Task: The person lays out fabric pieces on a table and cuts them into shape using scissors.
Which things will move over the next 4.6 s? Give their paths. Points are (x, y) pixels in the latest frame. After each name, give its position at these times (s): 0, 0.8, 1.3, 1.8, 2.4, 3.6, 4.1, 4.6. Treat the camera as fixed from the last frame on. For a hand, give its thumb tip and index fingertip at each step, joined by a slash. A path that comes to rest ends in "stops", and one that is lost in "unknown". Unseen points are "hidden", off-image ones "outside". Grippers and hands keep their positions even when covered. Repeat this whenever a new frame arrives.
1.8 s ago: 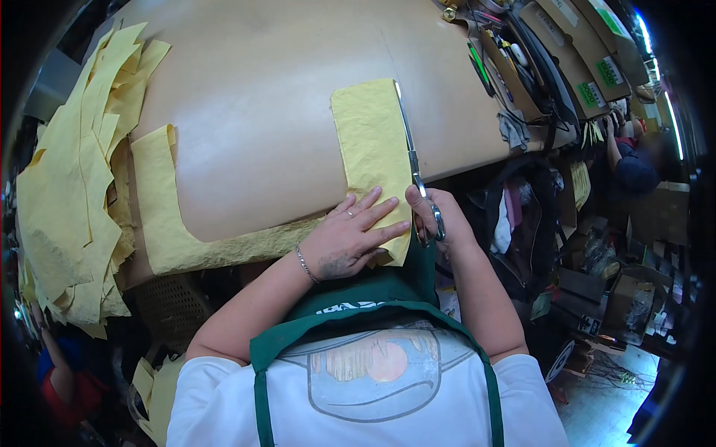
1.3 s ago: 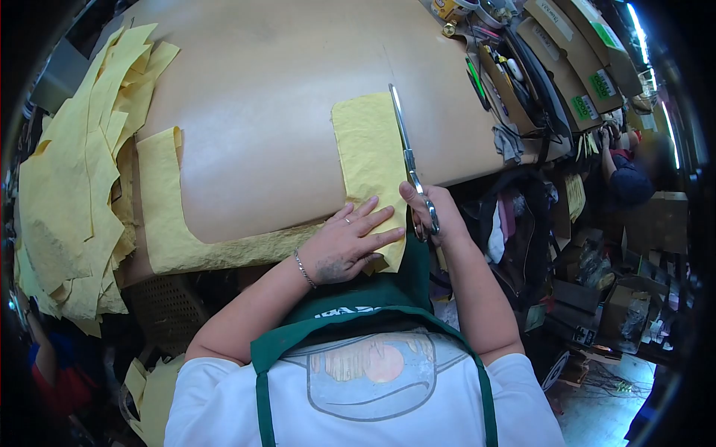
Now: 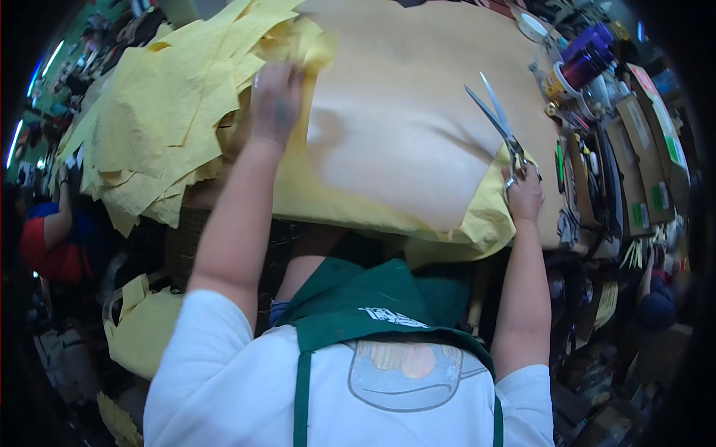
large metal scissors: (512, 145) (534, 149) (542, 257) (524, 267) (507, 281) (342, 263) (341, 258) (340, 255)
U-shaped yellow fabric piece: (364, 215) (381, 148) (379, 133) (366, 118) (389, 120) (386, 148) stops
left hand: (302, 72)/(301, 69) (357, 152)/(328, 121) (342, 133)/(341, 101) (412, 245)/(422, 197) (447, 198)/(452, 162) (320, 201)/(322, 210) (330, 203)/(327, 209) (328, 202)/(326, 208)
right hand: (506, 170)/(524, 166) (521, 169)/(536, 176) (529, 253)/(531, 256) (503, 279)/(500, 286) (484, 315)/(480, 307) (339, 299)/(350, 311) (334, 296)/(346, 306) (328, 293)/(344, 302)

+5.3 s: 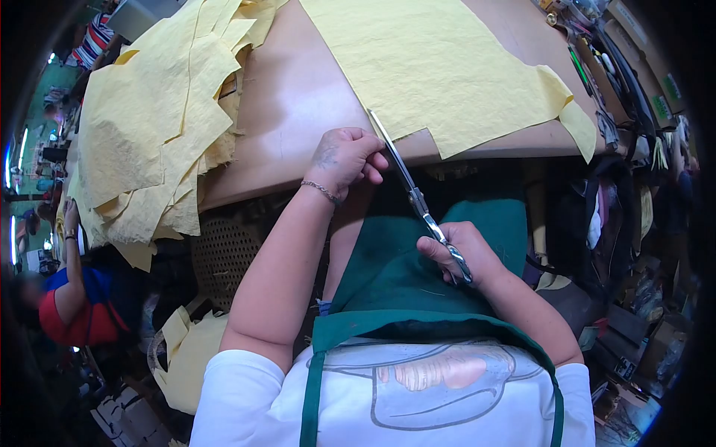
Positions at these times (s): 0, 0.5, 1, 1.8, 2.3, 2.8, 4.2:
large metal scissors: (417, 200) (397, 162) (397, 162) (385, 130) (383, 127) (370, 106) (357, 85)
U-shaped yellow fabric piece: (431, 67) (422, 60) (420, 68) (416, 57) (413, 56) (414, 54) (411, 49)
long thin yellow fabric strip: hidden (373, 127) (373, 129) (366, 118) (362, 117) (361, 112) (357, 108)
right hand: (414, 242)/(439, 260) (405, 191)/(421, 224) (397, 194)/(419, 228) (390, 151)/(413, 193) (384, 146)/(412, 188) (372, 112)/(402, 161) (352, 93)/(392, 135)

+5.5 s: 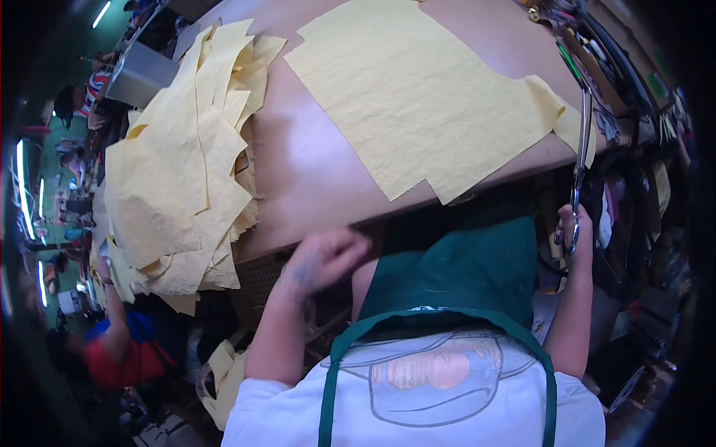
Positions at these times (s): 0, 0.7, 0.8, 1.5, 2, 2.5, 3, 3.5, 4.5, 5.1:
large metal scissors: (580, 177) (597, 186) (593, 182) (594, 203) (570, 215) (578, 211) (577, 224) (573, 235) (568, 205) (569, 204)
U-shaped yellow fabric piece: (408, 101) (415, 84) (416, 82) (421, 69) (414, 52) (362, 90) (412, 88) (410, 106) hidden (412, 107)
right hand: (563, 204)/(561, 214) (578, 214)/(578, 223) (575, 211)/(576, 221) (576, 233)/(582, 236) (594, 245)/(562, 263) (591, 238)/(568, 256) (584, 257)/(566, 268) (577, 272)/(568, 278) (573, 237)/(563, 251) (571, 234)/(562, 252)

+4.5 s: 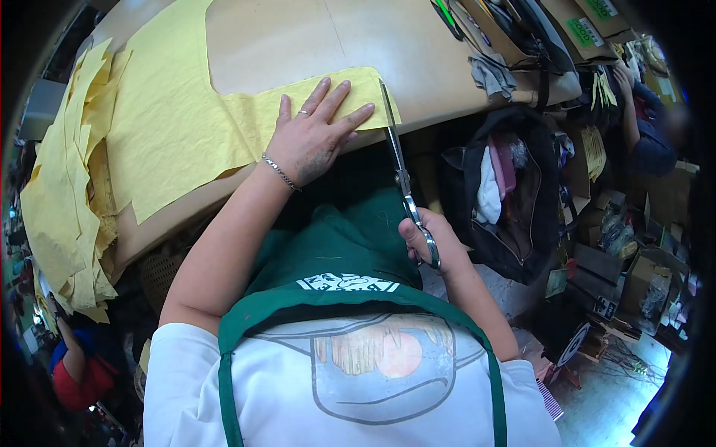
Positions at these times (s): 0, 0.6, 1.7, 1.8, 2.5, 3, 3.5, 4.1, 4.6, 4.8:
large metal scissors: (403, 182) (403, 180) (394, 145) (395, 149) (455, 193) (409, 199) (406, 153) (370, 222) (333, 212) (313, 208)
U-shaped yellow fabric piece: hidden (177, 116) (168, 121) (167, 122) (177, 98) (183, 63) (196, 21) (161, 33) (139, 42) (144, 46)
small yellow fabric scrap: hidden hidden (398, 108) (398, 108) (398, 108) (398, 108) (413, 116) (346, 198) stops
right hand: (397, 226)/(407, 237) (395, 223)/(405, 238) (383, 175)/(398, 205) (379, 179)/(399, 206) (439, 230)/(436, 236) (387, 252)/(419, 240) (382, 201)/(421, 210) (361, 284)/(400, 259) (330, 269)/(367, 256) (318, 266)/(354, 249)

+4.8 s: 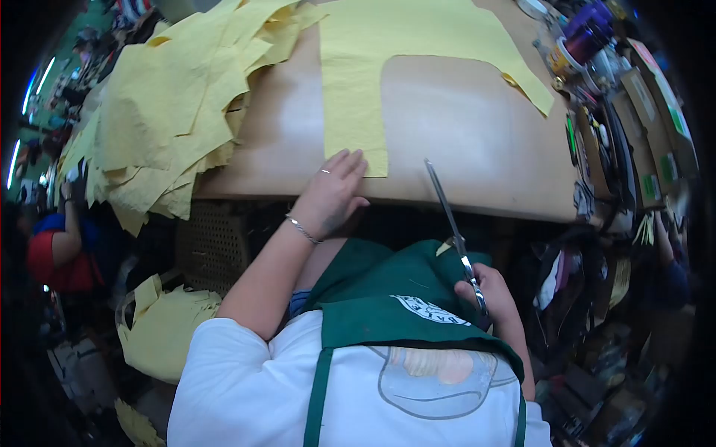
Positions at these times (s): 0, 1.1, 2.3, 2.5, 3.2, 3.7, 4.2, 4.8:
U-shaped yellow fabric piece: (403, 31) (398, 31) (389, 66) (391, 67) (398, 72) (400, 77) (402, 80) (408, 82)
left hand: (361, 203)/(365, 163) (376, 175)/(386, 157) (403, 200)/(422, 182) (403, 200)/(422, 183) (405, 215)/(428, 198) (408, 219)/(430, 204) (409, 219)/(432, 205) (416, 232)/(439, 218)
right hand: (450, 289)/(470, 288) (460, 301)/(465, 300) (451, 289)/(460, 302) (449, 290)/(462, 304) (453, 279)/(455, 292) (452, 285)/(456, 295) (450, 286)/(461, 301) (462, 272)/(456, 285)

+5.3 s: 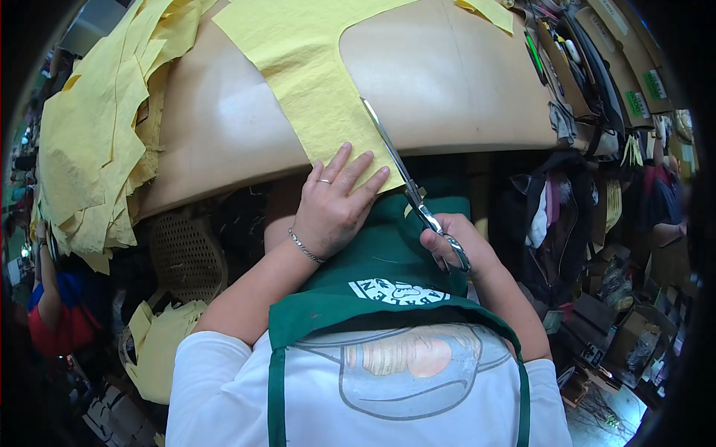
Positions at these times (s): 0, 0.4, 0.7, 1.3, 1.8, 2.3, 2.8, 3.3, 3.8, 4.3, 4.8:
large metal scissors: (412, 191) (413, 195) (411, 184) (405, 177) (407, 180) (398, 159) (401, 164) (409, 174) (406, 164) (417, 172) (430, 181)
U-shaped yellow fabric piece: (311, 27) (311, 27) (312, 27) (311, 32) (312, 33) (317, 34) (317, 33) (325, 32) (329, 35) (337, 44) (351, 55)
right hand: (421, 236)/(432, 246) (417, 239)/(434, 252) (417, 230)/(427, 241) (409, 216)/(420, 234) (405, 219)/(423, 238) (409, 195)/(418, 215) (410, 200)/(422, 219) (412, 210)/(425, 231) (421, 194)/(415, 217) (420, 200)/(421, 219) (427, 220)/(432, 232)

